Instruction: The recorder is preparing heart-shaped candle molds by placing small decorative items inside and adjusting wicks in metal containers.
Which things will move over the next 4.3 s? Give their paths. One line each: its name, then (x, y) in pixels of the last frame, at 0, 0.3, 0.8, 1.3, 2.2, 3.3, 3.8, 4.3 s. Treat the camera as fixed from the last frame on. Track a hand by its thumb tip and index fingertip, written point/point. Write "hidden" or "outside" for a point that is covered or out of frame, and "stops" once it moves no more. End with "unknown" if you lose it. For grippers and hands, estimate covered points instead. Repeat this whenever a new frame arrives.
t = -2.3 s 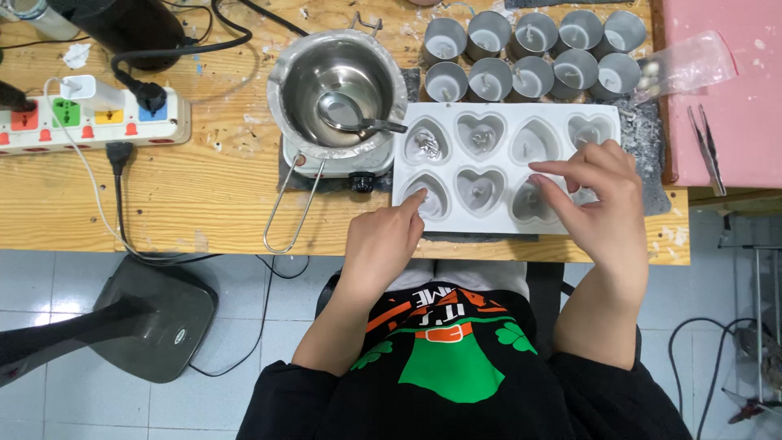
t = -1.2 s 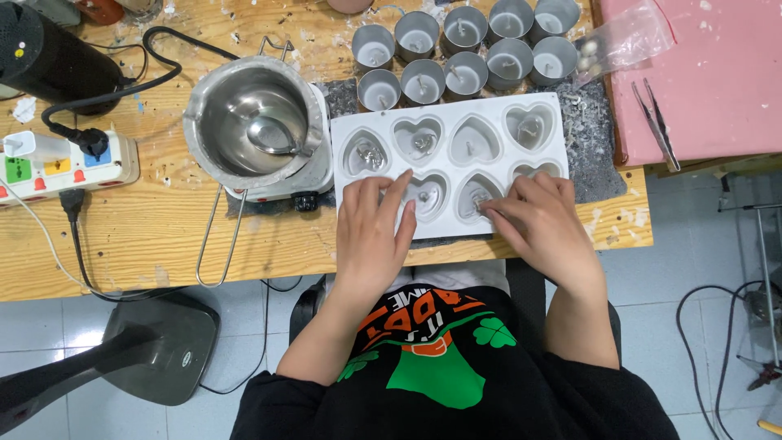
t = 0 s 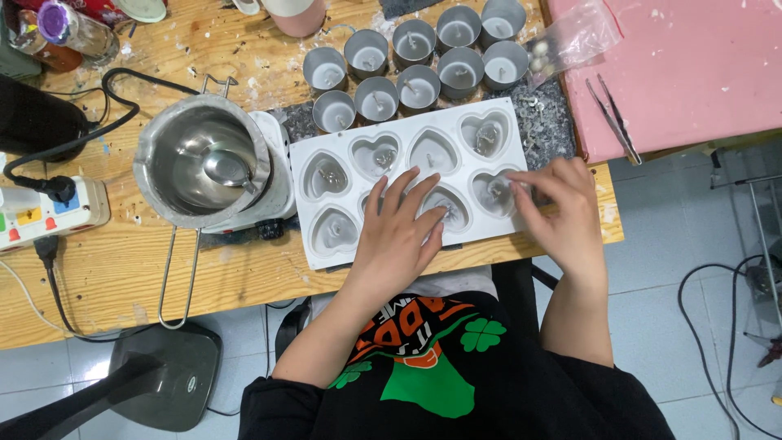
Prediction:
clear plastic zip bag: (573, 40) (573, 40) (594, 21) (488, 76) (466, 87) (480, 105) (510, 129) (610, 139)
bunch of small charms and beads: (540, 57) (540, 57) (578, 45) hidden hidden hidden hidden (635, 137)
left hand: (439, 230)/(441, 214) (473, 223)/(478, 199) (540, 178)/(545, 149) (486, 97)/(492, 83) (497, 102)/(475, 109) (488, 122)/(472, 118) (494, 133)/(477, 128) (551, 155)/(544, 119)
right hand: (514, 191)/(510, 175) (597, 95)/(623, 64) (621, 11)/(622, 30) (505, 104)/(500, 91) (505, 100)/(504, 98) (493, 124)/(504, 129) (527, 75)/(495, 76) (647, 110)/(652, 92)

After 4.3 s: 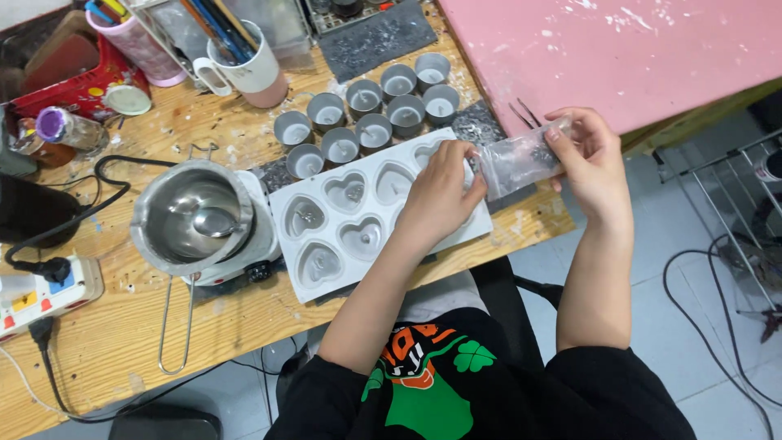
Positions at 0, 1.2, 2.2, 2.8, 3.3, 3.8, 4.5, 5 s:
clear plastic zip bag: (523, 159) (516, 141) (495, 124) (481, 104) (518, 94) (473, 70) stops
bunch of small charms and beads: (545, 154) hidden hidden (494, 168) stops
left hand: (483, 180)/(470, 152) (505, 183)/(497, 136) (503, 168)/(486, 128) (493, 149)/(460, 113) (504, 159)/(465, 109) (476, 165)/(471, 144) (481, 168)/(479, 165) (481, 160)/(476, 157)
right hand: (548, 131)/(550, 117) (525, 157)/(543, 133) (490, 191)/(509, 164) (511, 171)/(524, 159) (528, 126)/(532, 120) (487, 67)/(496, 61) (503, 180)/(505, 167) (537, 146)/(552, 132)

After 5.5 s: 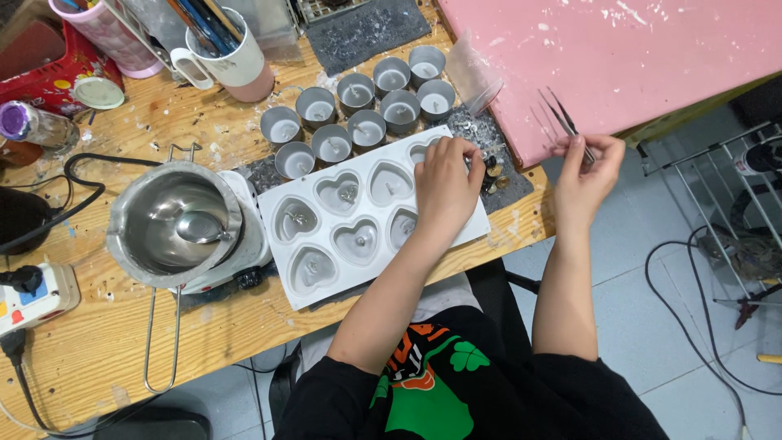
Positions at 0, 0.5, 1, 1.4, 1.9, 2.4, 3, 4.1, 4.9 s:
metal tweezers: (568, 125) (589, 127) (603, 154) (563, 150) (561, 138) (529, 94) (537, 129) (479, 92) (443, 117)
small metal cross charm: hidden hidden hidden hidden hidden hidden hidden (395, 142) (397, 173)
left hand: (479, 156)/(471, 155) (472, 149)/(466, 146) (471, 149)/(466, 147) (470, 147)/(464, 145) (469, 147)/(464, 145) (470, 138)/(465, 137) (470, 147)/(463, 149) (399, 141)/(394, 142) (356, 165)/(354, 161)
right hand: (575, 136)/(582, 138) (605, 136)/(602, 134) (590, 146)/(584, 149) (542, 147)/(546, 145) (573, 126)/(546, 129) (543, 83)/(524, 85) (548, 107)/(530, 109) (476, 74)/(482, 66) (435, 103)/(440, 95)

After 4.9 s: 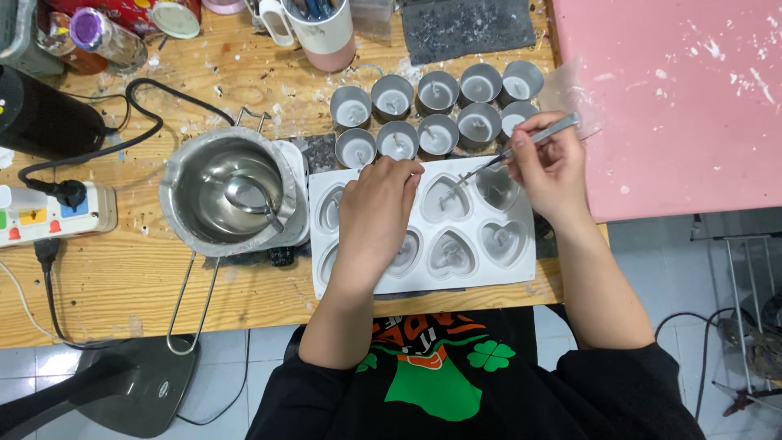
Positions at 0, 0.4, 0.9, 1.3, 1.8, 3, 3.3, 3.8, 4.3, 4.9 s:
metal tweezers: (519, 147) (480, 156) (475, 153) (478, 156) (465, 170) (464, 179) (462, 180) (568, 135) (652, 245) (615, 244)
small metal cross charm: (453, 192) (439, 197) (438, 193) (439, 190) (438, 189) (440, 191) (439, 191) hidden hidden hidden
left hand: (419, 179)/(418, 173) (425, 194)/(424, 190) (425, 193)/(422, 192) (422, 207)/(427, 196) (424, 213)/(423, 211) (428, 211)/(425, 208) (428, 212)/(425, 209) (432, 186)/(429, 177) (481, 216)/(490, 191) (489, 219)/(496, 197)
right hand: (519, 134)/(527, 127) (474, 154)/(481, 141) (467, 152)/(474, 141) (469, 157)/(477, 145) (452, 177)/(461, 166) (450, 188)/(458, 176) (448, 189)/(455, 180) (554, 126)/(569, 126) (642, 230)/(647, 238) (612, 237)/(618, 240)

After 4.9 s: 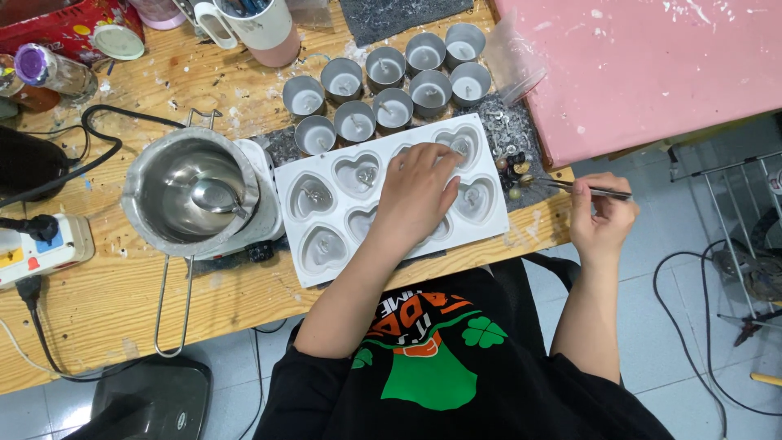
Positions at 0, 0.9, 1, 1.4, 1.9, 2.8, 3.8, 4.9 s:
metal tweezers: (582, 188) (620, 215) (592, 210) (567, 206) (593, 201) (539, 179) (537, 176) (519, 183)
white pearl bead: hidden (468, 163) (452, 165) (388, 200) (357, 213) (380, 256) (355, 252) (412, 223)
left hand: (455, 184)/(458, 161) (480, 172)/(480, 151) (465, 174)/(461, 157) (413, 204)/(410, 187) (358, 225)/(350, 203) (376, 270)/(374, 250) (357, 265)/(343, 241) (403, 239)/(410, 212)
right hand: (578, 182)/(584, 184) (640, 206)/(623, 208) (593, 202)/(582, 207) (536, 196)/(550, 194) (621, 192)/(583, 193) (533, 179)/(543, 175) (541, 177)/(545, 173) (519, 190)/(530, 177)

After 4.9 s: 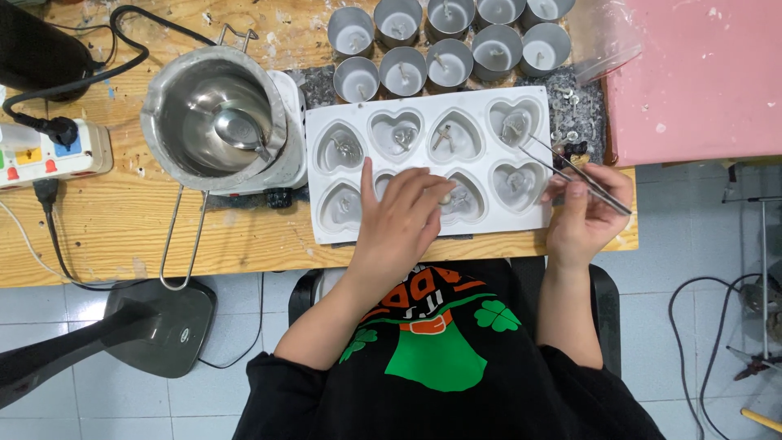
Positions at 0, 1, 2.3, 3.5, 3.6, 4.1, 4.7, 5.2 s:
metal tweezers: (577, 175) (491, 219) (616, 193) (616, 15) (602, 20) (617, 6) (618, 11) (600, 15)
yellowish round bead: (582, 159) (582, 159) (576, 179) (567, 11) (560, 24) (550, 40) (545, 44) hidden
left hand: (436, 214)/(450, 186) (422, 232)/(426, 215) (450, 225)/(457, 210) (473, 136)/(455, 81) (473, 138)/(454, 85) (478, 139)/(464, 87) (499, 88)/(507, 61) (526, 60)/(545, 45)
right hand: (576, 183)/(591, 170) (479, 217)/(487, 210) (571, 188)/(603, 187) (571, 16)/(597, 4) (566, 33)/(583, 14) (588, 7)/(596, 1) (593, 15)/(599, 10) (576, 21)/(592, 16)

